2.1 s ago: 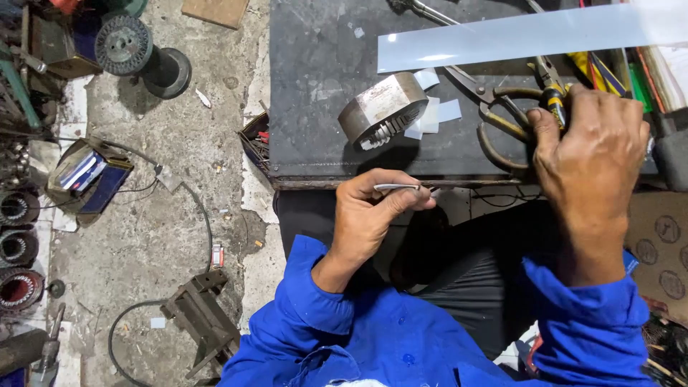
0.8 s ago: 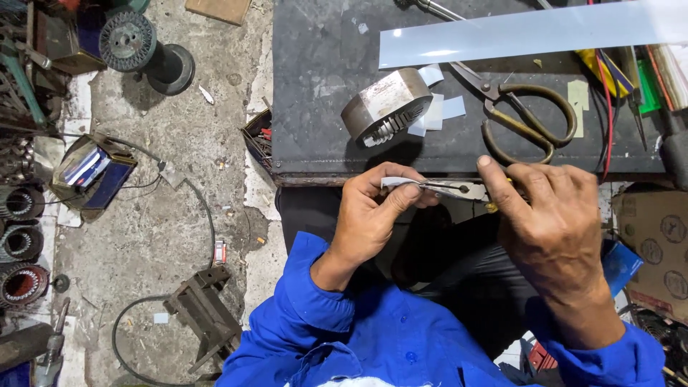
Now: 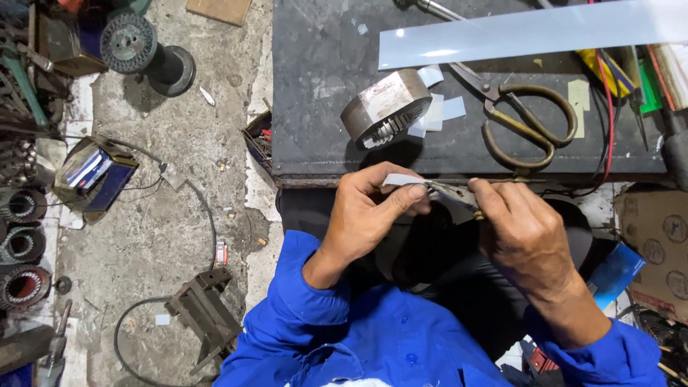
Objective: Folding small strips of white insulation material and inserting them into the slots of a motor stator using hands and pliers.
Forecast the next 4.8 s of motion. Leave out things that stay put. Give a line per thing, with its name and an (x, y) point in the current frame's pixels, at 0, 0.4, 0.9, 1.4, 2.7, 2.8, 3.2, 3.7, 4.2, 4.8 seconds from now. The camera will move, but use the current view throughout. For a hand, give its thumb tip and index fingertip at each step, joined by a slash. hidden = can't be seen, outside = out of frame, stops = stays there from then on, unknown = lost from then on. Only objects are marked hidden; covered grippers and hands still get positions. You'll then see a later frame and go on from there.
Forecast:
yellow and black long-nose pliers: (462, 198) (456, 202) (455, 203) (449, 205) (474, 229) (478, 227) (522, 193) (516, 190) (487, 192) (470, 201)
small white insulation strip: (404, 180) (401, 180) (408, 175) (407, 177) (449, 211) (454, 206) (456, 192) (439, 185) (419, 181) (414, 189)
left hand: (423, 188)/(423, 185) (420, 185)/(420, 186) (424, 182)/(423, 183) (424, 181)/(422, 188) (463, 220)/(459, 208) (454, 210)/(444, 208) (445, 187)/(447, 184) (459, 199)/(458, 186) (438, 189)/(441, 185) (437, 197)/(433, 191)
right hand: (505, 207)/(475, 182) (487, 214)/(467, 187) (478, 216)/(464, 191) (458, 215)/(450, 188) (474, 218)/(463, 198) (469, 216)/(469, 200) (474, 199)/(487, 186) (475, 193)/(480, 180) (513, 197)/(496, 165) (494, 202)/(486, 194)

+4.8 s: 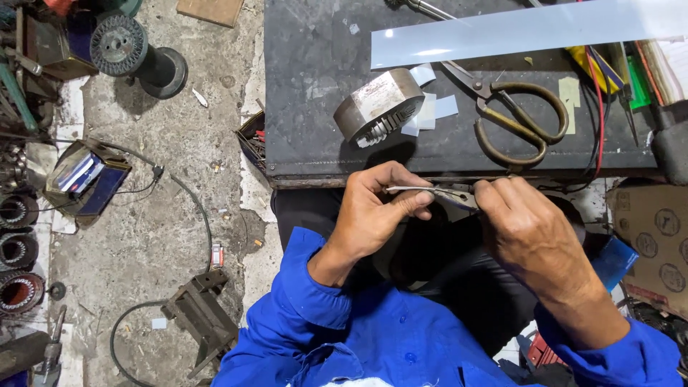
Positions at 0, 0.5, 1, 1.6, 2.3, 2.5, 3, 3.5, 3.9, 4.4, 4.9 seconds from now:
yellow and black long-nose pliers: (464, 200) (468, 203) (454, 207) (454, 204) (444, 202) (439, 201) (566, 99) stops
small white insulation strip: (409, 188) (411, 190) (411, 189) (419, 184) (411, 166) (406, 163) (392, 156) (433, 185) (436, 190) (429, 190) (425, 192)
left hand: (432, 196)/(428, 190) (429, 201)/(427, 196) (426, 205)/(420, 204) (430, 198)/(420, 195) (424, 167)/(430, 172) (419, 167)/(429, 166) (396, 159)/(417, 151) (430, 184)/(417, 224) (428, 190)/(425, 191) (432, 208)/(425, 180) (427, 212)/(417, 180)
right hand: (489, 200)/(481, 192) (503, 212)/(483, 193) (482, 215)/(466, 199) (480, 215)/(463, 196) (432, 204)/(438, 199) (425, 209)/(431, 200) (536, 118)/(585, 97) (457, 196)/(448, 192) (432, 199)/(440, 185) (430, 200)/(421, 199) (415, 202)/(407, 198)

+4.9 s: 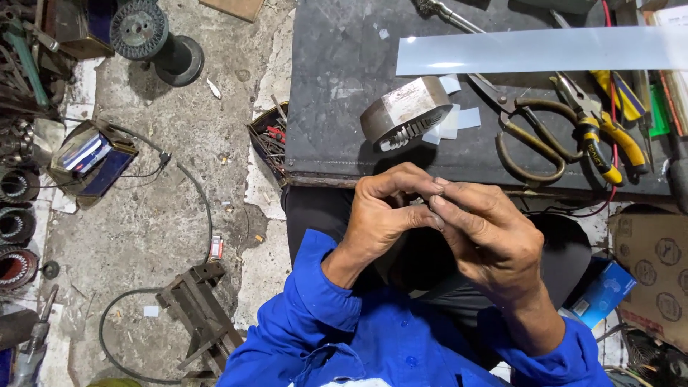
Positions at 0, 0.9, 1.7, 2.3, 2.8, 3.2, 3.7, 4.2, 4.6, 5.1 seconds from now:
small white insulation strip: (448, 200) (441, 203) (440, 209) (427, 202) (439, 166) (426, 152) (411, 135) (412, 139) (413, 143) (415, 147)
steel motor stator: (405, 113) (405, 113) (405, 113) (405, 113) (405, 113) (405, 100) (399, 96) (400, 99) stops
left hand: (448, 220)/(440, 188) (453, 218)/(448, 192) (440, 215)/(427, 200) (420, 201)/(414, 186) (401, 181)/(374, 132) (392, 103)/(387, 77) (384, 96)/(379, 73) (391, 107)/(383, 73) (391, 109)/(383, 73) (396, 117)/(388, 78)
right hand: (437, 210)/(431, 205) (450, 208)/(444, 211) (436, 218)/(449, 184) (421, 210)/(429, 184) (444, 172)/(449, 156) (418, 144)/(423, 136) (414, 139)/(416, 131) (415, 136)/(414, 137) (418, 136)/(415, 142) (400, 151)/(415, 139)

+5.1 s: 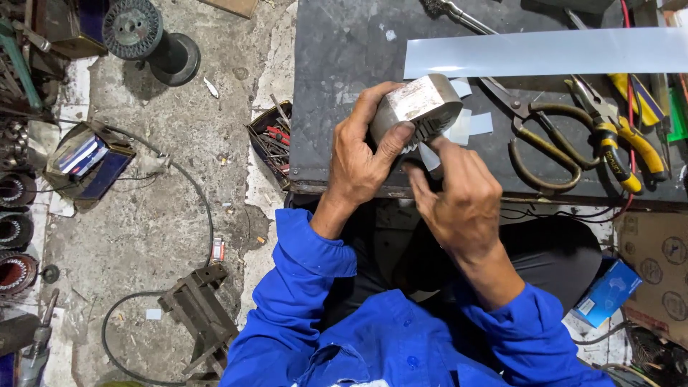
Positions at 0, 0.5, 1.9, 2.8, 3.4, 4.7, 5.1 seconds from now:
small white insulation strip: (480, 124) (480, 124) (480, 124) (480, 124) hidden (519, 117) (485, 160)
steel motor stator: (417, 112) (418, 115) (421, 114) (421, 113) (421, 118) (404, 126) (403, 125)
left hand: (411, 128)/(402, 85) (409, 131)/(403, 86) (413, 126)/(407, 82) (410, 127)/(405, 87) (411, 140)/(405, 103) (386, 141)/(378, 103) (455, 228)/(456, 208)
right hand: (412, 160)/(429, 148) (426, 165)/(433, 160) (431, 143)/(423, 150) (425, 149)/(422, 157) (462, 134)/(468, 103) (543, 125)/(541, 115) (466, 223)/(454, 217)

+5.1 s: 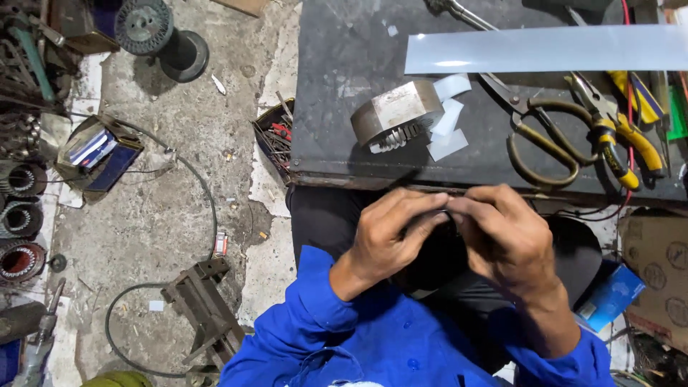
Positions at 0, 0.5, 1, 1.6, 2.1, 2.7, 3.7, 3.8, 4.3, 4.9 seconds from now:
small white insulation strip: (479, 150) (432, 205) (430, 208) (431, 203) (435, 201) (437, 209) (446, 202) (450, 204) (449, 212) (450, 218)
left hand: (448, 216)/(448, 196) (440, 203)/(448, 195) (435, 202)/(440, 197) (434, 197)/(437, 194) (437, 186)/(440, 188) (440, 193)/(442, 195) (458, 210)/(451, 193) (455, 206)/(450, 195) (450, 209)/(447, 203) (454, 217)/(446, 204)
right hand: (459, 213)/(447, 206) (454, 205)/(448, 202) (450, 210)/(439, 208) (445, 199)/(439, 199) (445, 206)/(438, 201) (451, 202)/(446, 203) (461, 196)/(456, 201) (461, 200)/(456, 205) (456, 212)/(455, 205) (437, 214)/(438, 212)

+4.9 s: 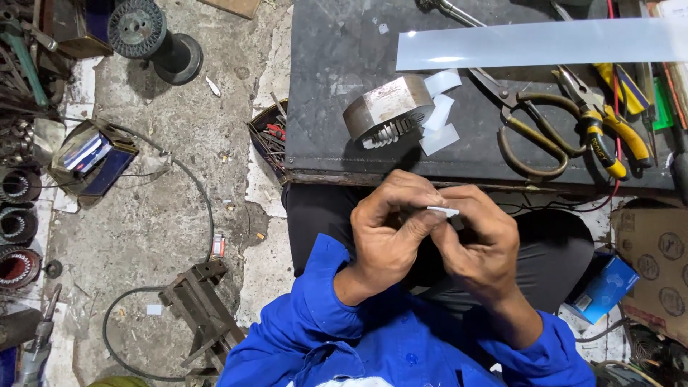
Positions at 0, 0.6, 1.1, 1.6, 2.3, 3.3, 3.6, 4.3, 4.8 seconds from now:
small white insulation strip: (442, 212) (452, 200) (453, 209) (454, 214) (447, 214) (457, 199) (460, 200) (408, 188) (394, 169)
left hand: (446, 211)/(438, 198) (449, 203)/(451, 191) (444, 208)/(450, 202) (449, 210)/(459, 206) (442, 208)/(451, 202) (452, 191)/(459, 188) (464, 200)/(464, 189) (433, 190)/(432, 187) (410, 171)/(418, 177)
right hand: (430, 210)/(431, 208) (457, 198)/(463, 195) (459, 215)/(451, 212) (456, 223)/(449, 215) (452, 220)/(446, 217) (464, 199)/(460, 199) (470, 196)/(467, 199) (565, 135)/(616, 114) (609, 136)/(627, 118)

